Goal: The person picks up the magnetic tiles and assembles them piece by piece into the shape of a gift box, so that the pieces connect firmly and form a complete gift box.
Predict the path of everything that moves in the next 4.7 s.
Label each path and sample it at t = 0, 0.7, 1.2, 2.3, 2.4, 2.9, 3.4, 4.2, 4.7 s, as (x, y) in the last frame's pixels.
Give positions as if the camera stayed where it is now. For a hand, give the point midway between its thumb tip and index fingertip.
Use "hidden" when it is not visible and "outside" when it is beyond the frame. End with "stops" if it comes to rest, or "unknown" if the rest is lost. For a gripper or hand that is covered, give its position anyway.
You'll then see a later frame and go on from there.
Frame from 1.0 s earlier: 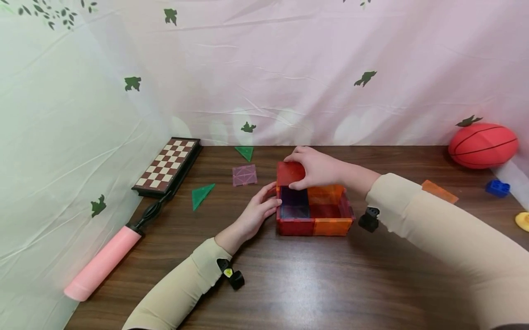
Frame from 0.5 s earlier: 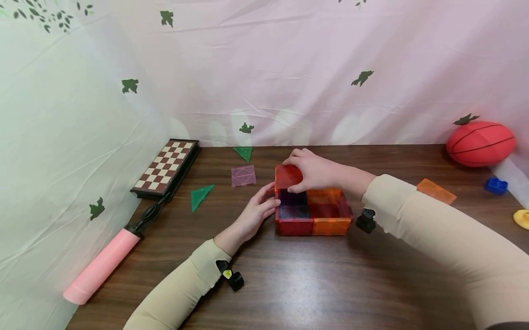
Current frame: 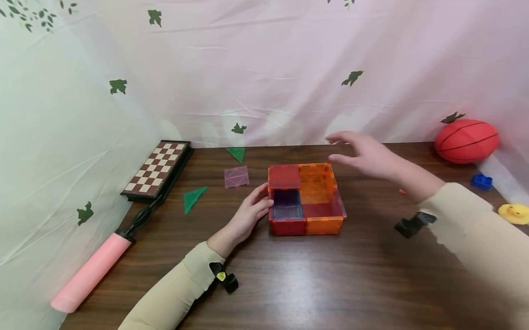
orange square magnetic tile: (403, 192) (418, 190) (402, 183) (316, 174) stops
red square magnetic tile: hidden (450, 231) (450, 231) (450, 231) (450, 231) (450, 231) (450, 231) (422, 207) (341, 191)
left hand: (275, 193) (275, 192) (275, 191) (275, 191) (275, 191) (272, 181) (276, 172) stops
right hand: (333, 150) (427, 193) (407, 184) (319, 179) (319, 179) (345, 168) (447, 206) (423, 206) (340, 195)

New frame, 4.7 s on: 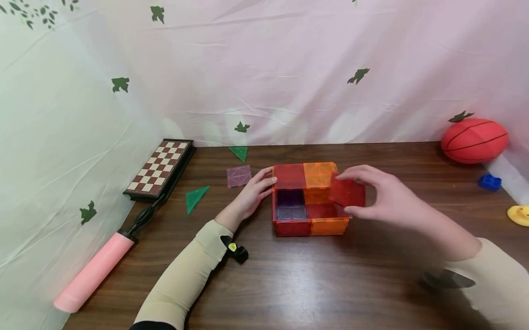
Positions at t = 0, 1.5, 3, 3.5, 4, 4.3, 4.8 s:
red square magnetic tile: (347, 192) (290, 205) (304, 200) stops
purple square magnetic tile: (239, 176) (239, 176) (244, 169) (279, 162) (333, 203) stops
left hand: (280, 172) (280, 172) (247, 172) (284, 166) (339, 204) stops
right hand: (347, 196) (289, 205) (334, 167) stops

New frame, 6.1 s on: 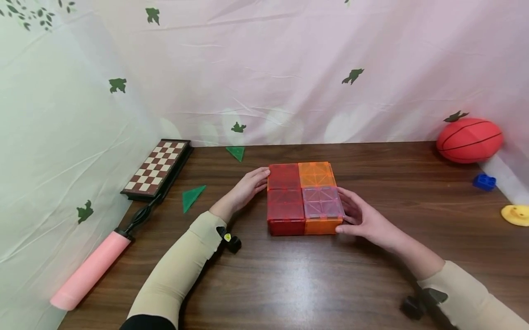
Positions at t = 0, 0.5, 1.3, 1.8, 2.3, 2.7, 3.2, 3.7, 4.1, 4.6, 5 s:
red square magnetic tile: (284, 176) (280, 182) (286, 202) (294, 209) stops
orange square magnetic tile: (317, 174) (310, 171) (293, 177) (292, 182) (295, 179) stops
red square magnetic tile: (286, 204) (296, 209) (322, 212) (332, 210) stops
purple square magnetic tile: (323, 203) (327, 195) (326, 182) stops
green triangular magnetic tile: (190, 197) (190, 197) (190, 197) (190, 197) (190, 197) (190, 197) (195, 192) (199, 192) (244, 181) (302, 187) (303, 188)
left hand: (275, 170) (268, 182) (270, 219) (278, 231) (270, 223) (209, 185) (193, 191) (197, 187) (240, 178) (294, 186) (297, 188)
right hand: (342, 208) (348, 202) (348, 178) (342, 174) stops

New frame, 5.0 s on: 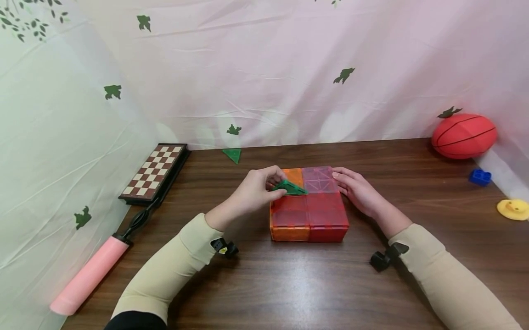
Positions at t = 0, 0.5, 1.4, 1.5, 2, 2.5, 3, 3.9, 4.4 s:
green triangular magnetic tile: (233, 155) (237, 162) (243, 173) (242, 173) (245, 175) (254, 162) (317, 173) (326, 188) (322, 188)
left hand: (290, 188) (256, 152) (246, 172) (246, 170) (247, 174) (255, 159) (316, 170) (325, 185) (318, 182)

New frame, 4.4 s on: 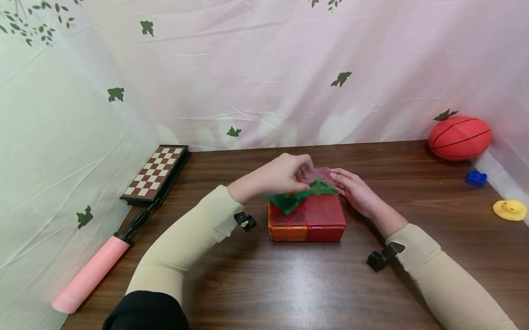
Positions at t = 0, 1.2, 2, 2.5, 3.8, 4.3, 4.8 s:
green triangular magnetic tile: (287, 202) (284, 198) (291, 191) (289, 187) (288, 192) stops
left hand: (315, 182) (291, 207) (290, 194) (287, 188) (286, 194) stops

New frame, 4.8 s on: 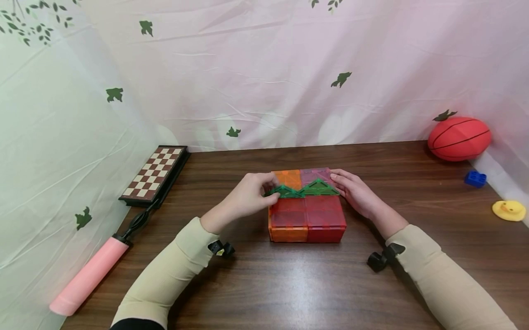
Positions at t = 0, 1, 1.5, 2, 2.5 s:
left hand: (283, 194) (290, 194) stops

